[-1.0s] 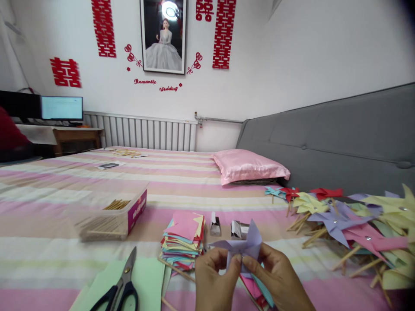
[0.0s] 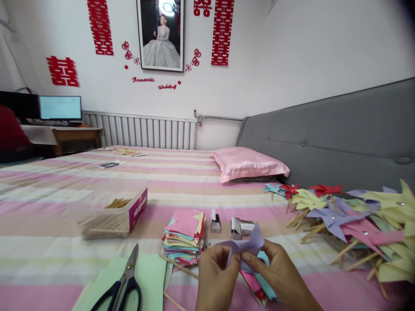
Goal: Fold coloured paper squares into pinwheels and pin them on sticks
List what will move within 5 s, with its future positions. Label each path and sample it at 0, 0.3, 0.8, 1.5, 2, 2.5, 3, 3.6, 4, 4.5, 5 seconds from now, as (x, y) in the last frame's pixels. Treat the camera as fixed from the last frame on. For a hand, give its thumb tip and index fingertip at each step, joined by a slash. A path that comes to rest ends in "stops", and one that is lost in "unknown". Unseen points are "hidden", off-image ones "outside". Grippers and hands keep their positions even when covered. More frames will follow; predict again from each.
purple paper pinwheel: (243, 247) (246, 249) (247, 254) (234, 295) (236, 281) (235, 279) stops
wooden stick: (180, 266) (180, 266) (191, 277) (215, 259) (219, 269) stops
left hand: (243, 253)/(247, 257) (226, 252)/(230, 255) (185, 276)/(194, 275) (216, 260)/(229, 265) (215, 270)/(221, 270) stops
right hand: (242, 250)/(238, 244) (245, 250)/(241, 246) (247, 258)/(245, 257) (239, 286)/(238, 290) (244, 269)/(238, 274) (243, 270)/(240, 277) (241, 273)/(238, 274) (241, 274)/(239, 275) stops

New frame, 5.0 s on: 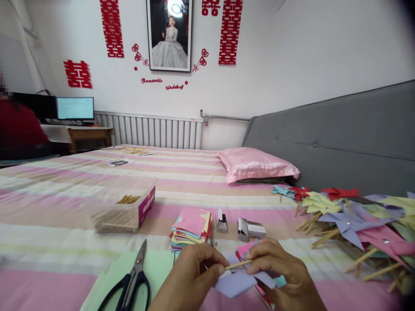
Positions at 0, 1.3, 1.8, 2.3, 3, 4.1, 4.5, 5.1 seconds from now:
purple paper pinwheel: (241, 278) (243, 279) (251, 274) (262, 246) (259, 229) (243, 207) (251, 217) (244, 210)
wooden stick: (232, 266) (235, 267) (238, 272) (227, 254) (234, 243) (227, 229) (231, 233) (226, 230)
left hand: (223, 267)/(231, 270) (225, 268)/(232, 274) (234, 274)/(243, 279) (219, 264)/(229, 270) (229, 245)/(232, 266) (223, 234)/(232, 248) (227, 238)/(234, 254) (223, 234)/(230, 246)
right hand: (251, 273)/(250, 276) (252, 273)/(251, 273) (256, 267)/(260, 271) (264, 245)/(265, 239) (291, 228)/(284, 217) (257, 250)/(249, 238) (285, 229)/(274, 216) (255, 244)/(244, 227)

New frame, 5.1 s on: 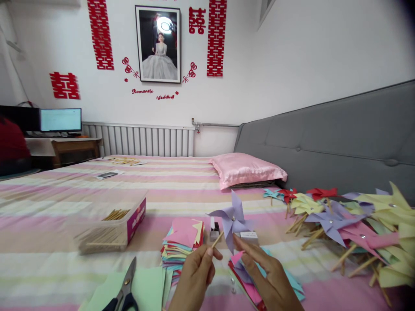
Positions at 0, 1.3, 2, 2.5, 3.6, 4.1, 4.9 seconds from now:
purple paper pinwheel: (233, 219) (241, 227) (255, 226) (257, 227) (244, 235) (247, 238) (238, 226)
wooden stick: (217, 241) (223, 246) (243, 252) (247, 257) (226, 255) (229, 257) (225, 250)
left hand: (213, 245)/(221, 258) (218, 249)/(226, 265) (244, 259)/(249, 277) (251, 268)/(253, 289) (221, 264)/(227, 280) (224, 264)/(230, 282) (222, 257)/(229, 272)
right hand: (244, 254)/(234, 237) (254, 244)/(255, 247) (255, 246)/(253, 240) (258, 246)/(252, 241) (264, 246)/(261, 241) (255, 248)/(251, 252) (261, 242)/(260, 228)

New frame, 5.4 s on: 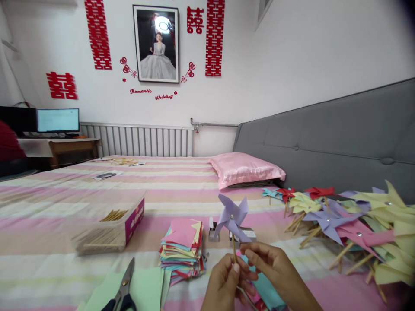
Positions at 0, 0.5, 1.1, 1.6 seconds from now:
purple paper pinwheel: (232, 217) (239, 223) (257, 234) (267, 239)
wooden stick: (234, 251) (239, 255) (247, 262) (255, 270)
left hand: (243, 263)/(248, 273) (246, 266)/(252, 278) (252, 272)/(256, 288) (262, 284)/(265, 300)
right hand: (247, 249)/(241, 252) (252, 244)/(253, 257) (264, 236)/(259, 229) (264, 241)/(259, 235)

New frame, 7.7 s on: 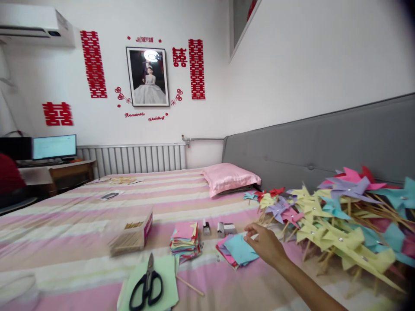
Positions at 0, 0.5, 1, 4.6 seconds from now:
light blue paper square: (241, 249) (241, 249) (241, 249) (238, 240)
right hand: (248, 236)/(245, 232) (194, 295)/(194, 286) (222, 230)/(219, 227) (241, 234)/(239, 224)

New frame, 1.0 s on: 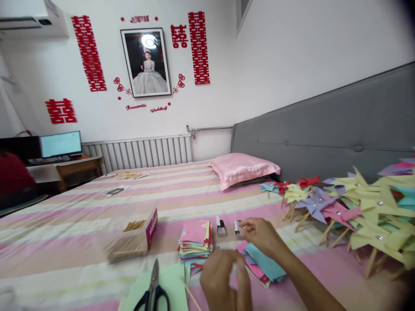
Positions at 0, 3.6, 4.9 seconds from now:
light blue paper square: (266, 262) (267, 246) (247, 241)
right hand: (243, 233)/(238, 228) (268, 236)/(263, 223) (260, 218)/(261, 218)

